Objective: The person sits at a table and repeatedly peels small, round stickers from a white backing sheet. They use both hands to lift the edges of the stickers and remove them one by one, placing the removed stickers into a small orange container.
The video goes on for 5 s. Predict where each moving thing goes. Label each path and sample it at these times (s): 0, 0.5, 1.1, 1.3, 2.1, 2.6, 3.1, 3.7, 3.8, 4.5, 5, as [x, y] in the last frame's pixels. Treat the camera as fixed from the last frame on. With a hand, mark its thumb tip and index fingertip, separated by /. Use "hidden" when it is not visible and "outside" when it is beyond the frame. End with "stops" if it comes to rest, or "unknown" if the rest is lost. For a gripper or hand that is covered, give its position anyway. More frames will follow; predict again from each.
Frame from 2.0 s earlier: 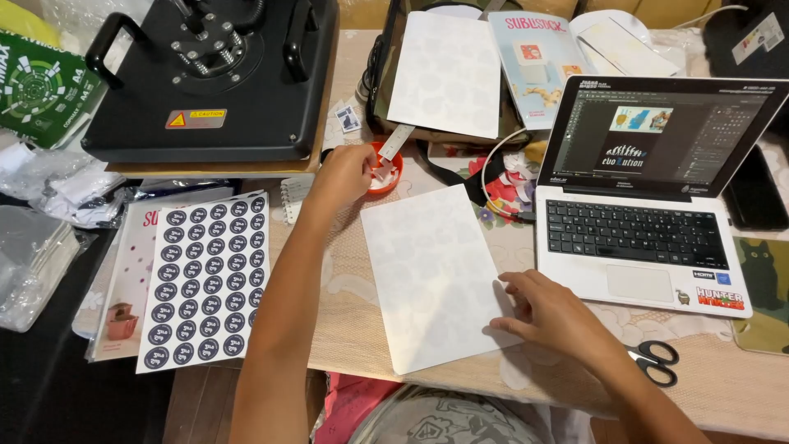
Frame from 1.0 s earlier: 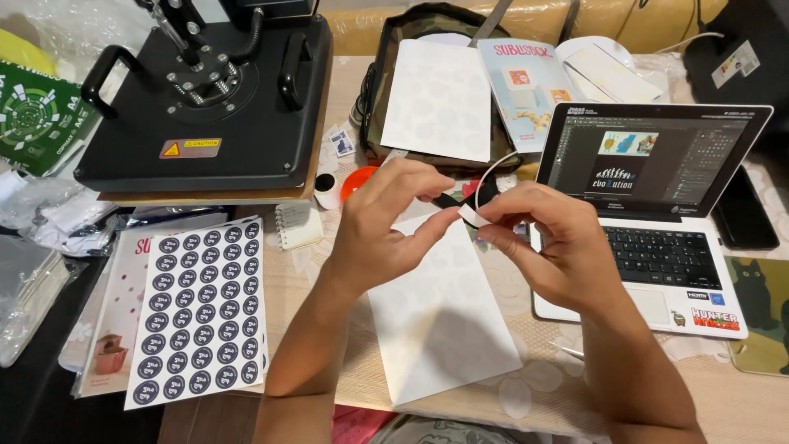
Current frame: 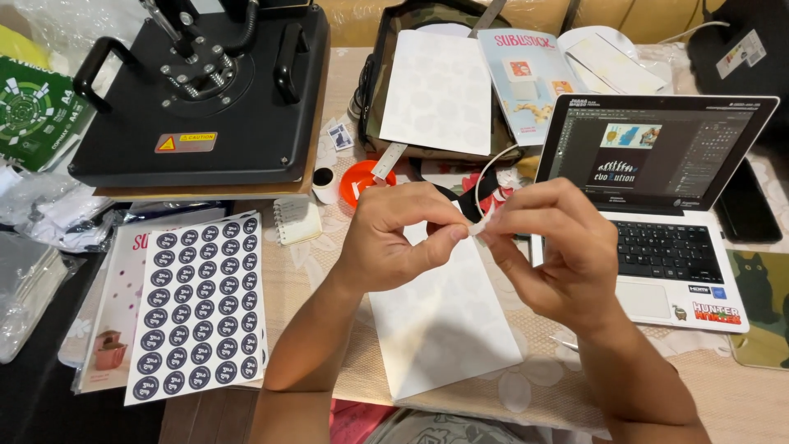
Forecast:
white paper sheet with faint print: [444, 303] [444, 303] [444, 303] [444, 303] [444, 303] [444, 294] [468, 250] [492, 232] [494, 232] [491, 227] [488, 221]
small white tape strip: [478, 226] [477, 232] [623, 173] [583, 182] [560, 194] [555, 187] [501, 200] [542, 182] [548, 180] [555, 199] [555, 200]
left hand: [465, 228]/[465, 234] [470, 231]/[474, 236] [489, 185]/[491, 193] [487, 184]/[502, 185] [438, 246]/[430, 206] [429, 219]/[419, 202] [386, 198]/[398, 186] [405, 186]/[403, 185] [406, 183]/[375, 202] [409, 184]/[358, 200] [408, 188]/[402, 193]
right hand: [486, 232]/[494, 226] [487, 235]/[488, 233] [669, 158]/[666, 153] [614, 171]/[616, 158] [583, 183]/[585, 165] [572, 181]/[572, 156] [512, 192]/[508, 178] [560, 183]/[546, 173] [568, 181]/[556, 172] [561, 224]/[557, 186] [544, 203]/[554, 199]

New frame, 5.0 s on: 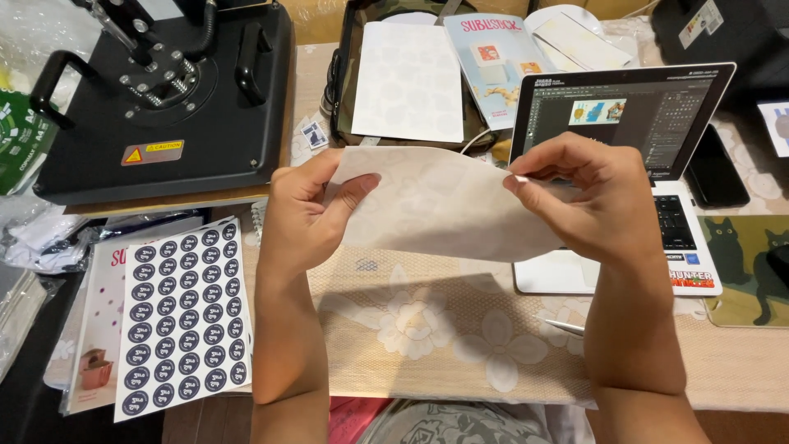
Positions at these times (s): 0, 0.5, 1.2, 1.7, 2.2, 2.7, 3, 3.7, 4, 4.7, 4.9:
white paper sheet with faint print: [444, 203] [444, 216] [418, 208] [395, 259] [390, 288] stops
left hand: [372, 178]/[366, 184] [374, 185]/[372, 180] [363, 174]/[364, 162] [312, 205]/[275, 170] [340, 244]/[312, 212] [344, 199]/[336, 190] [345, 192]/[340, 184] [330, 187]/[335, 177] [332, 184]/[336, 174] [341, 181]/[341, 184] [347, 182]/[338, 182]
right hand: [508, 182]/[517, 177] [528, 185]/[521, 178] [496, 220]/[500, 177] [475, 201]/[470, 173] [440, 243]/[438, 219] [448, 249]/[441, 221] [451, 247]/[445, 218] [450, 249]/[446, 217] [454, 248]/[445, 216] [448, 243]/[443, 212] [440, 241]/[435, 209]

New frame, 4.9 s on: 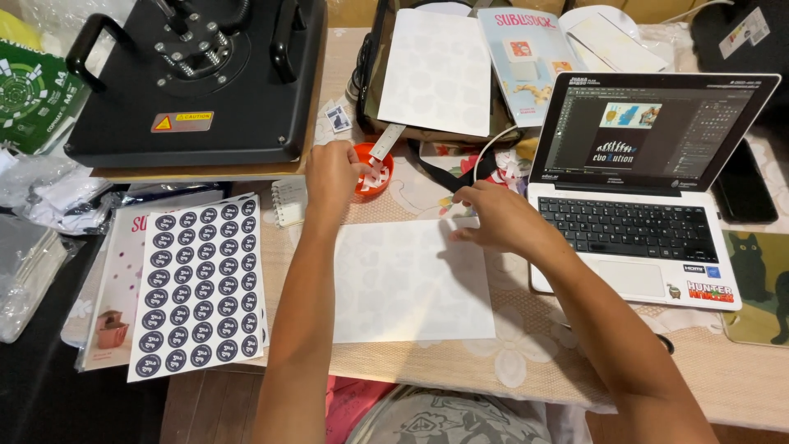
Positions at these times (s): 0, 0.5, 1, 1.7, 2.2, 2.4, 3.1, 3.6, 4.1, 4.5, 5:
small white tape strip: hidden [366, 159] [452, 177] [483, 215] [476, 210] [481, 212] [576, 141] [507, 164] [492, 231] [492, 229] [488, 238]
left hand: [368, 171]/[359, 170] [365, 150]/[373, 147] [450, 179]/[453, 186] [470, 231]/[477, 226] [468, 219]/[480, 216] [473, 216]/[483, 218] [479, 162]/[477, 178] [425, 267]/[421, 227] [423, 267]/[431, 221] [423, 269]/[432, 225] [428, 268]/[438, 222]
right hand: [458, 237]/[455, 204] [426, 190]/[426, 169] [464, 178]/[456, 178] [495, 219]/[487, 224] [478, 217]/[478, 217] [484, 211]/[484, 218] [606, 126]/[607, 118] [528, 152]/[519, 143] [500, 222]/[492, 227] [510, 223]/[484, 239] [503, 226]/[482, 241]

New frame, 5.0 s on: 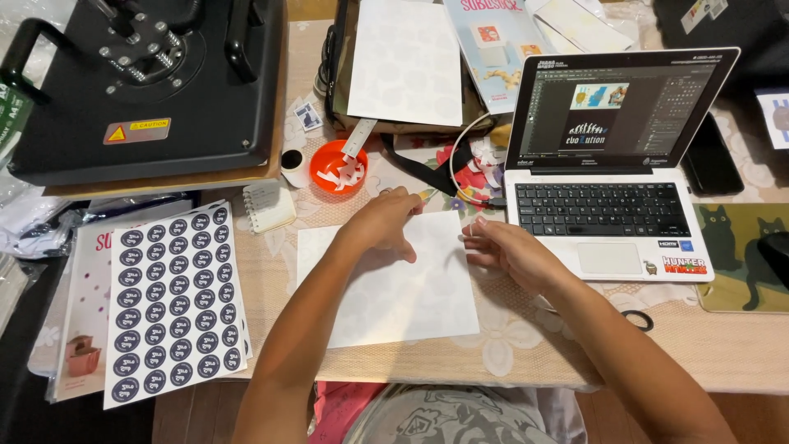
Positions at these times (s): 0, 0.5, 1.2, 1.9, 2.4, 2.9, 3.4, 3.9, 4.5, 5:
white paper sheet with faint print: [387, 279] [387, 279] [390, 281] [389, 276] [405, 270] [397, 273] [391, 252] [390, 236] [393, 265] [397, 283]
small white tape strip: [469, 231] [469, 233] [467, 237] [476, 239] [492, 245] [489, 259] [491, 273] [514, 250] [557, 206] [466, 184]
left hand: [410, 265]/[418, 217] [412, 264]/[422, 215] [416, 252]/[420, 215] [426, 216]/[431, 207] [427, 223]/[437, 206] [417, 223]/[418, 216] [362, 229]/[372, 194] [385, 208]/[386, 201] [395, 215]/[393, 221] [407, 220]/[381, 234]
right hand: [482, 217]/[463, 234] [484, 216]/[461, 232] [477, 232]/[456, 242] [487, 232]/[464, 225] [503, 234]/[473, 220] [500, 248]/[472, 228] [501, 257]/[475, 250] [478, 271]/[466, 250] [583, 189]/[575, 179] [471, 181]/[469, 183]

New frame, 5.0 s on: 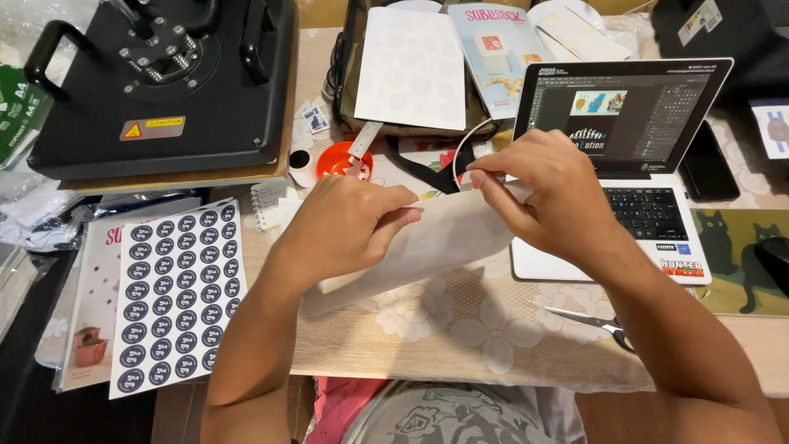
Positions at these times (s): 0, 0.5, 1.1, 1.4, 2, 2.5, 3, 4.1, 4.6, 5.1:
white paper sheet with faint print: [409, 247] [406, 237] [415, 234] [416, 236] [421, 255] [419, 276] [419, 268] [435, 225] [419, 241] [431, 254]
small white tape strip: [470, 179] [471, 190] [479, 201] [485, 203] [489, 208] [492, 220] hidden hidden hidden hidden
left hand: [413, 213]/[387, 226] [414, 210]/[387, 228] [397, 227]/[409, 227] [418, 221]/[410, 226] [430, 219]/[411, 233] [432, 223]/[414, 238] [440, 234]/[426, 239] [362, 205]/[365, 178] [366, 210]/[366, 187] [399, 218]/[401, 174]
right hand: [475, 176]/[473, 178] [486, 189]/[472, 188] [493, 194]/[477, 190] [501, 196]/[481, 195] [495, 218]/[488, 201] [507, 209]/[484, 214] [485, 239]/[490, 220] [490, 216]/[481, 189] [484, 229]/[474, 201] [415, 212]/[408, 204]

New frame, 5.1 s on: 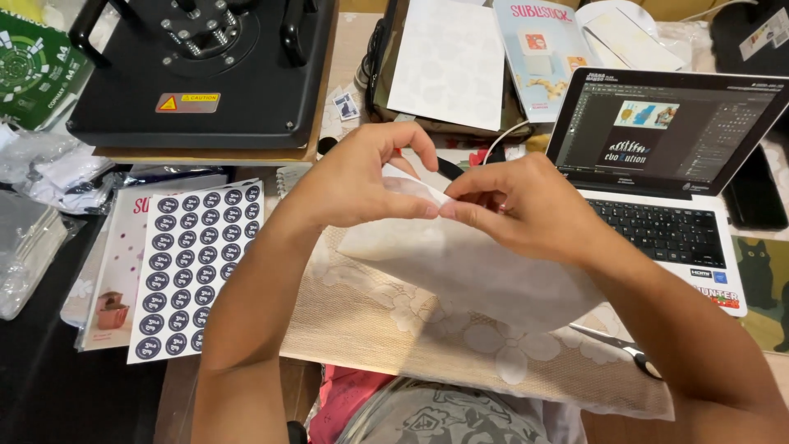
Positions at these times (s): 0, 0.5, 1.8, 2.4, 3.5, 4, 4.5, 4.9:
white paper sheet with faint print: [462, 257] [447, 205] [420, 267] [421, 266] [432, 278] stops
small white tape strip: hidden hidden hidden hidden hidden [434, 166] [457, 187] [464, 194]
left hand: [431, 216]/[437, 172] [358, 202]/[353, 176] [373, 232]/[364, 220] [387, 267]/[365, 235] [374, 166]/[379, 163] [425, 168]/[425, 150] [446, 190]/[449, 169] [457, 202]/[457, 177]
right hand: [447, 212]/[441, 202] [514, 140]/[507, 137] [476, 238]/[500, 196] [464, 260]/[481, 217] [470, 270]/[472, 243] [439, 181]/[445, 162] [470, 189]/[465, 185] [477, 197]/[472, 189]

